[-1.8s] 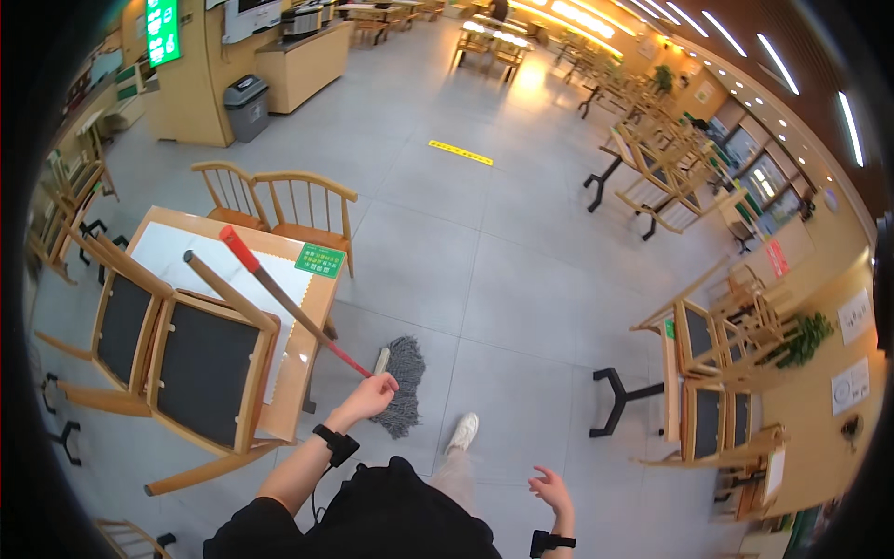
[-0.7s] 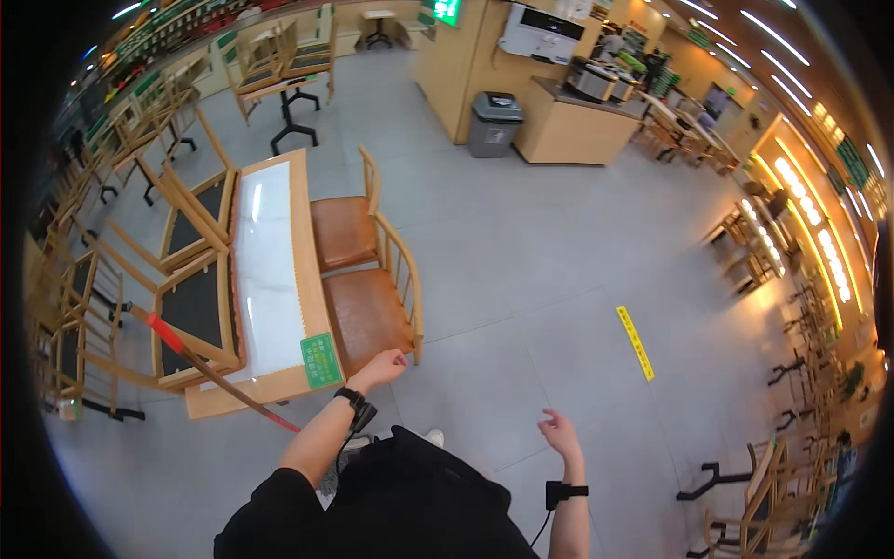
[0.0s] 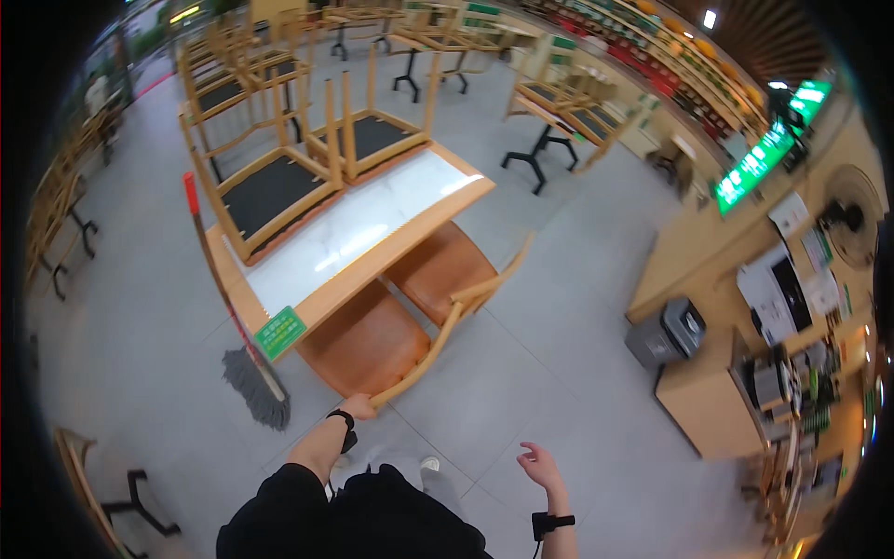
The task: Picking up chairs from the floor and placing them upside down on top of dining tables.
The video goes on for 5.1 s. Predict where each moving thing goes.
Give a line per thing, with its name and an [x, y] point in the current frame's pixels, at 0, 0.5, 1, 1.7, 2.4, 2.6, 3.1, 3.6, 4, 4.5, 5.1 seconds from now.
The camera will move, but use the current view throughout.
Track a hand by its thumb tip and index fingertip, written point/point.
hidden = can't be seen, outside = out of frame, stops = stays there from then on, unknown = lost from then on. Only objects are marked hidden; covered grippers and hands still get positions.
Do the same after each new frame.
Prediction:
wooden chair with brown seat: [369, 349] [362, 371] [373, 368] [391, 413] [413, 461] [390, 432] [361, 373] [344, 336] [342, 302] [343, 275] [338, 275]
left hand: [373, 413]/[373, 408] [384, 451]/[387, 443] [409, 421]/[402, 406] [473, 506]/[469, 504] outside [330, 520]/[342, 530] [417, 282]/[421, 302] [259, 449]/[247, 474] [289, 360]/[298, 379] [305, 319]/[309, 337] [306, 321]/[309, 338]
right hand: [517, 459]/[520, 445] [412, 414]/[395, 399] [420, 430]/[398, 417] [402, 423]/[401, 418] [477, 317]/[473, 315] [463, 290]/[459, 287] [423, 361]/[400, 332] [424, 324]/[413, 315] [435, 264]/[438, 257] [436, 233]/[439, 226] [424, 235]/[426, 229]

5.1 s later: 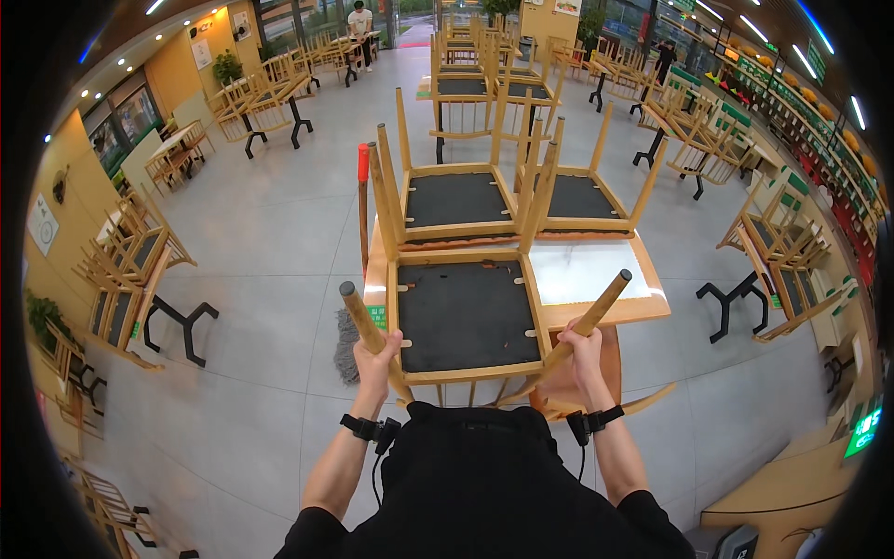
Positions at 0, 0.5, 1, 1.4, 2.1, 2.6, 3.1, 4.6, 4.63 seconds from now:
wooden chair with brown seat: [576, 375] [576, 375] [576, 375] [576, 375] [576, 375] [576, 375] [588, 370] [704, 468] [707, 470]
left hand: [398, 333]/[391, 346] [402, 334]/[395, 348] [406, 355]/[395, 365] [409, 358]/[398, 365] [408, 371]/[389, 349] [394, 420]/[375, 403] [477, 470]/[467, 463] [652, 434]/[647, 435] [650, 438]/[642, 438]
right hand: [563, 335]/[568, 331] [561, 333]/[566, 329] [553, 349]/[560, 346] [553, 343]/[560, 343] [546, 357]/[559, 335] [580, 428]/[588, 408] [566, 417]/[571, 415] [729, 509]/[720, 519] [731, 510]/[720, 520]

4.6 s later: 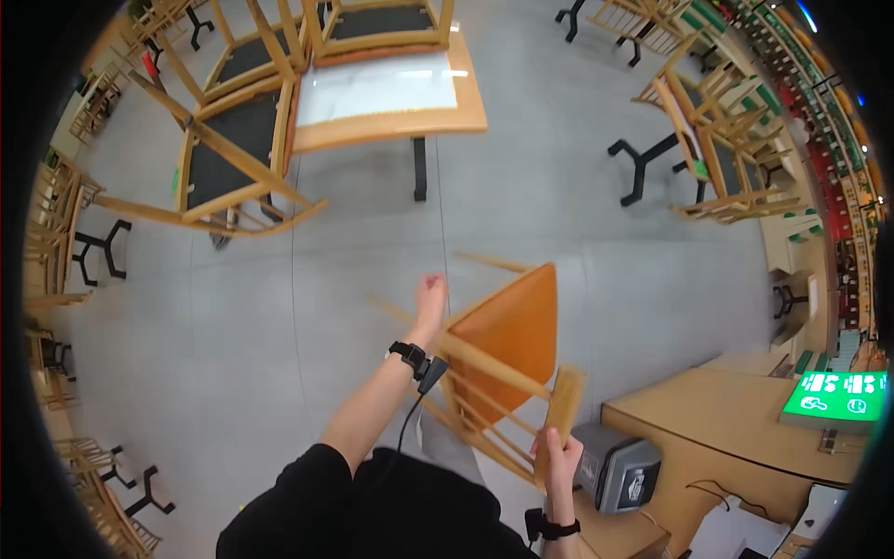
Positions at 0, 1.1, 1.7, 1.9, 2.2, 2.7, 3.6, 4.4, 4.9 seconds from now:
wooden chair with brown seat: [500, 349] [533, 347] [533, 341] [512, 297] [456, 210] [386, 100] [370, 92] [375, 98] [379, 101]
left hand: [440, 284]/[439, 284] [599, 393]/[598, 388] [390, 272]/[391, 277] [400, 270]/[391, 289] [350, 223]/[328, 257] [307, 106]/[303, 131] [299, 95]/[295, 113] [309, 130]/[299, 138] [313, 150]/[295, 134]
right hand: [550, 431]/[538, 440] [583, 366]/[592, 362] [658, 378]/[660, 387] [716, 388]/[702, 410] [708, 275]/[693, 308] [549, 73]/[560, 97] [491, 68]/[505, 83] [481, 97]/[485, 98] [475, 122]/[506, 95]

